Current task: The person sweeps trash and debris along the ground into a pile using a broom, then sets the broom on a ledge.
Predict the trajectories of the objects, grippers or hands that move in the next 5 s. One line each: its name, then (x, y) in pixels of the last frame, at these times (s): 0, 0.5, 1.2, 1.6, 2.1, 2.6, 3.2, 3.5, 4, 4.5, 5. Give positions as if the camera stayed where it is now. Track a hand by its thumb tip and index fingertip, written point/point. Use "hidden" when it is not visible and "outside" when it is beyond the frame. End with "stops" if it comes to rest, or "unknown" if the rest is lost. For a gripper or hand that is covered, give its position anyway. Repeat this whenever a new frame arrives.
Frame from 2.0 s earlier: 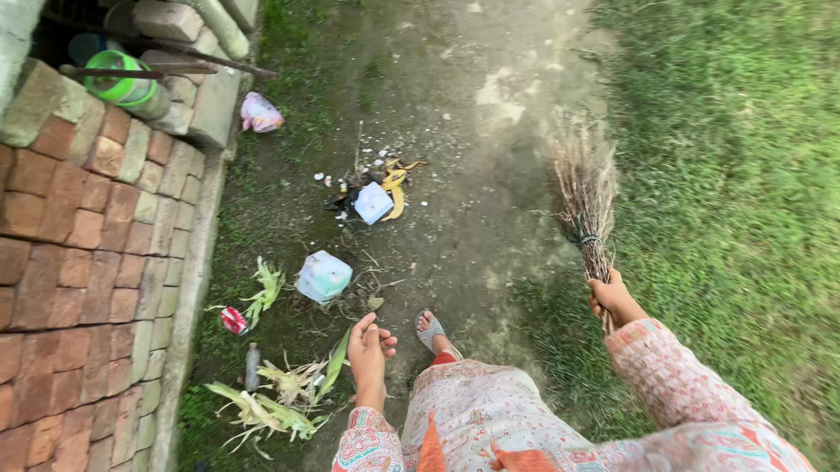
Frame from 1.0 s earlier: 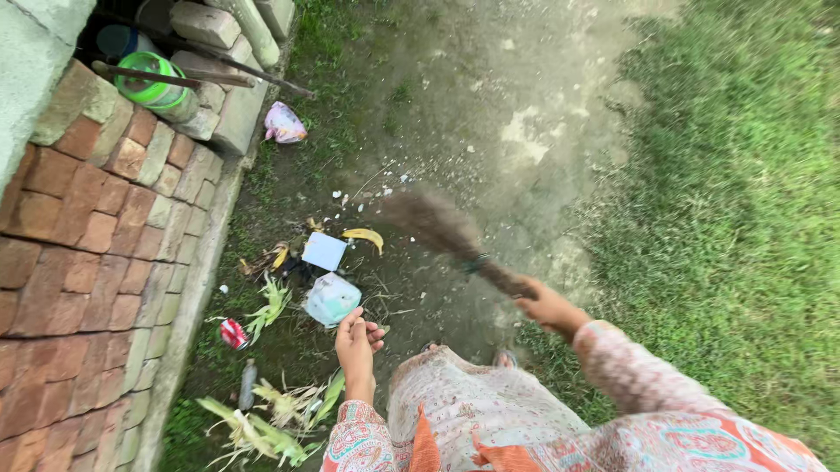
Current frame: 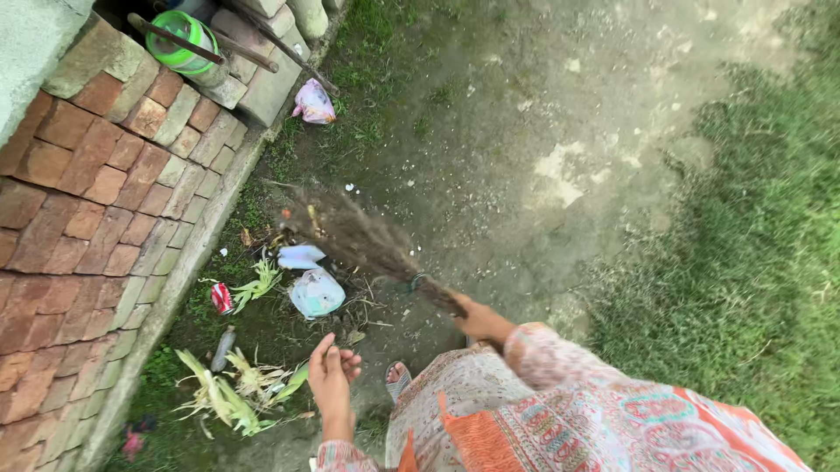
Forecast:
twig broom: (387, 262) (587, 171) (442, 239) (571, 141) (492, 110) (435, 148) (357, 174) (349, 218) (493, 300) (331, 230) (425, 292)
white paper piece: (301, 256) (316, 240) (296, 262) (251, 322) stops
left hand: (335, 349)/(334, 337) (381, 327)/(379, 313) (379, 301)/(378, 290) (399, 243)/(399, 234) (412, 172)/(410, 168) (412, 169)/(405, 166) (430, 249)/(420, 247) (498, 303)/(487, 306) (597, 322)/(587, 333) (615, 334)/(603, 345) (592, 341)/(579, 348)
right hand: (455, 321)/(452, 294) (600, 239)/(602, 229) (512, 284)/(503, 263) (613, 197)/(611, 184) (531, 165)/(532, 154) (514, 156)/(506, 148) (450, 144)/(421, 140) (410, 182)/(394, 182) (498, 226)/(480, 236) (379, 181)/(362, 183) (471, 226)/(450, 229)

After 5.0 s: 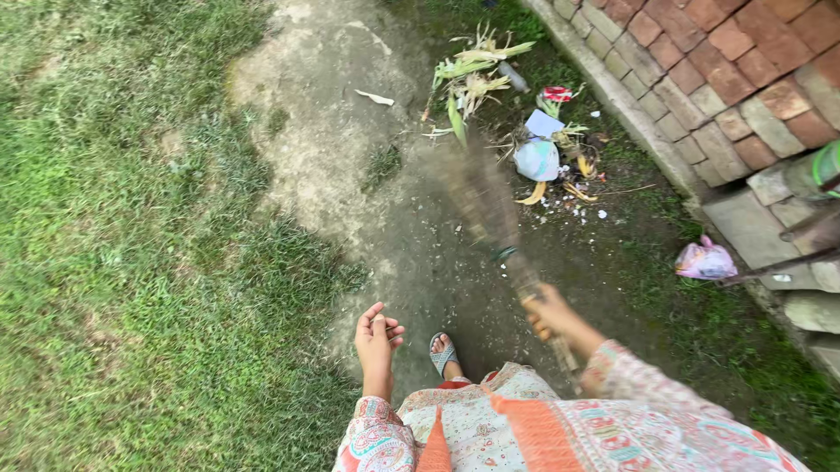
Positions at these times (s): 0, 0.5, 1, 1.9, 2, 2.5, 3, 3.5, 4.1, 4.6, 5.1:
twig broom: (496, 229) (460, 223) (479, 155) (549, 33) (564, 19) outside (320, 6) (445, 2) outside outside outside
pile of corn husks: (472, 73) (472, 73) (472, 73) outside outside (491, 18) (491, 18) outside outside outside outside
left hand: (379, 318)/(380, 306) (319, 339)/(321, 326) (339, 278)/(341, 267) (353, 147)/(354, 141) (367, 125)/(368, 119) (330, 66)/(334, 63) (248, 38)/(252, 35) (232, 10)/(240, 11) outside outside outside
right hand: (525, 302)/(533, 286) (494, 270)/(498, 271) (497, 210)/(503, 219) (553, 85)/(557, 94) (560, 79)/(561, 84) (475, 29)/(480, 42) (343, 51)/(346, 53) (442, 45)/(440, 49) outside (457, 4)/(454, 10) (465, 23)/(466, 28)

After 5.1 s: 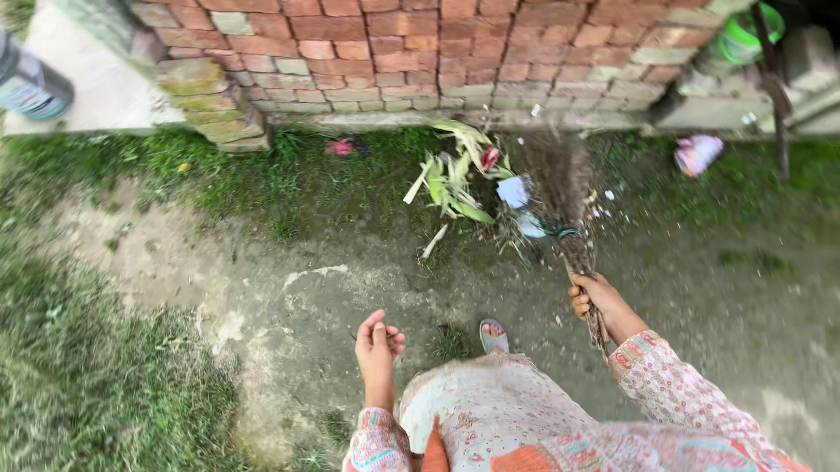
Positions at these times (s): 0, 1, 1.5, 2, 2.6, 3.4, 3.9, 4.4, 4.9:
twig broom: (567, 212) (575, 299) (487, 331) (600, 286) (500, 249) (395, 237) (508, 231) (391, 247) (428, 245)
pale blue plastic bag: (530, 224) (568, 235) (559, 238) stops
pile of corn husks: (453, 174) (467, 184) (467, 184) (467, 184) (467, 184) (467, 184) (458, 148) (449, 159) (449, 159)
left hand: (379, 327)/(381, 315) (373, 362)/(380, 350) (409, 343)/(416, 332) (423, 352)/(429, 340) (390, 364)/(393, 352) (271, 308)/(279, 298) (277, 272)/(287, 263) (268, 284)/(279, 276) (260, 304)/(269, 295)
right hand: (573, 277)/(574, 277) (616, 380)/(621, 365) (548, 423)/(555, 387) (626, 373)/(634, 352) (551, 364)/(555, 349) (414, 286)/(417, 283) (493, 296)/(509, 288) (373, 318)/(388, 310) (429, 306)/(439, 290)

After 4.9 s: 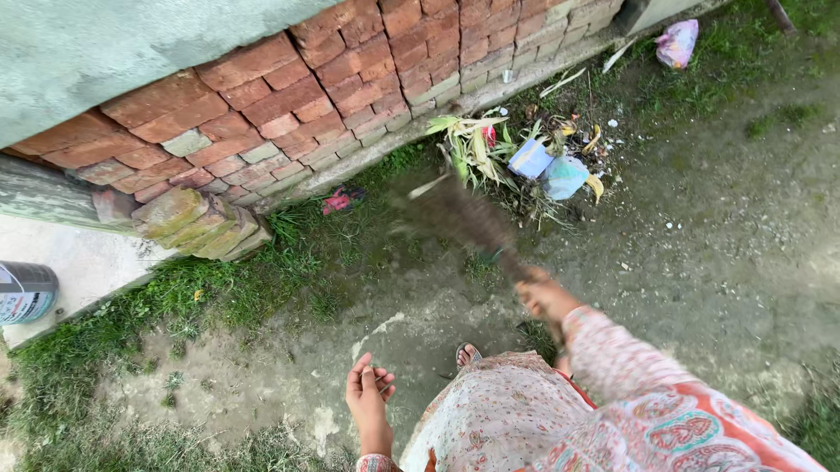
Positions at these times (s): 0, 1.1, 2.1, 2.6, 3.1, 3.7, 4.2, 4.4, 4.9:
twig broom: (486, 236) (438, 309) (621, 292) outside (741, 261) outside (760, 253) outside outside
pile of corn husks: (470, 147) (491, 162) (508, 137) stops
left hand: (368, 370)/(370, 357) (384, 394)/(387, 380) (459, 332)/(465, 321) (552, 320)/(555, 310) (596, 308)/(595, 297) (655, 292)/(655, 282) (661, 283)/(659, 273) (699, 254)/(700, 247) (758, 166)/(759, 164)
right hand: (519, 290)/(516, 272) (492, 367)/(494, 340) (670, 390)/(672, 366) (815, 414)/(809, 406) (739, 330)/(739, 315) outside (776, 337)/(779, 326) outside outside

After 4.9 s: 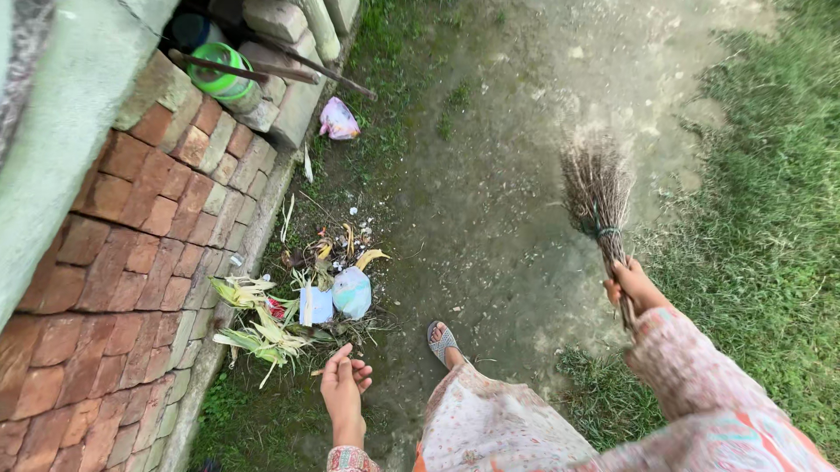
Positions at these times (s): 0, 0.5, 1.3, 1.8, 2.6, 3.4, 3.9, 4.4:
twig broom: (604, 216) (407, 278) (481, 102) (447, 48) (462, 115) (411, 231) (396, 122) (350, 218)
pink plastic bag: (339, 119) (339, 119) (339, 119) (339, 119) (330, 182) (272, 281) (270, 307) (270, 307)
left hand: (346, 361)/(351, 348) (335, 329)/(339, 318) (333, 239)/(336, 228) (392, 219)/(389, 213) (442, 265)/(435, 257) (459, 336)/(450, 327) (443, 324)/(433, 319) (452, 291)/(440, 294)
right hand: (605, 264)/(606, 262) (470, 328)/(465, 305) (531, 135)/(530, 128) (483, 76)/(484, 63) (538, 116)/(521, 107) (490, 218)/(470, 207) (434, 160)/(431, 153) (400, 212)/(394, 209)

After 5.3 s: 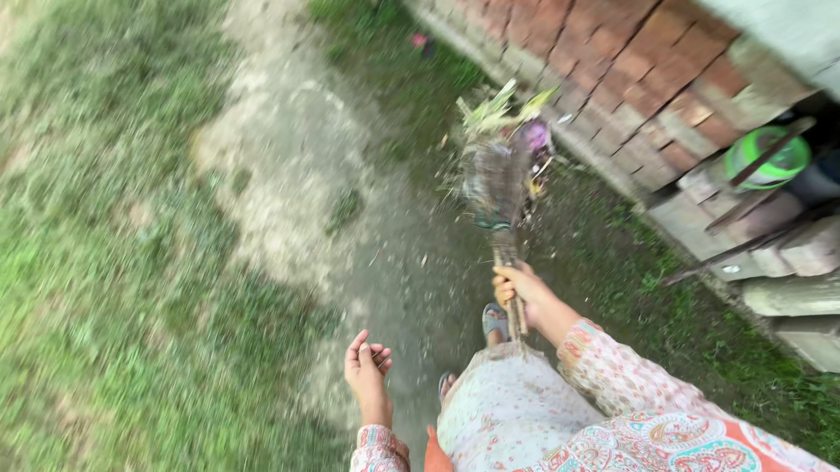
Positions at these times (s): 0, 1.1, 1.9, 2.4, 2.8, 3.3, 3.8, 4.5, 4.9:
twig broom: (499, 210) (575, 243) (455, 326) (505, 214) (400, 221) (343, 229) (442, 148) (308, 216) (441, 134)
left hand: (365, 346)/(366, 333) (417, 402)/(414, 387) (412, 434)/(407, 419) (407, 395)/(403, 380) (329, 364)/(329, 350) (265, 342)/(268, 330) (260, 305)/(264, 293) (236, 340)/(240, 329) (239, 288)/(243, 278)
right hand: (499, 268)/(504, 269) (611, 296)/(616, 277) (507, 349)/(502, 329) (543, 261)/(544, 252) (438, 274)/(443, 259) (379, 260)/(385, 247) (453, 208)/(462, 201) (349, 253)/(351, 242) (438, 176)/(441, 180)

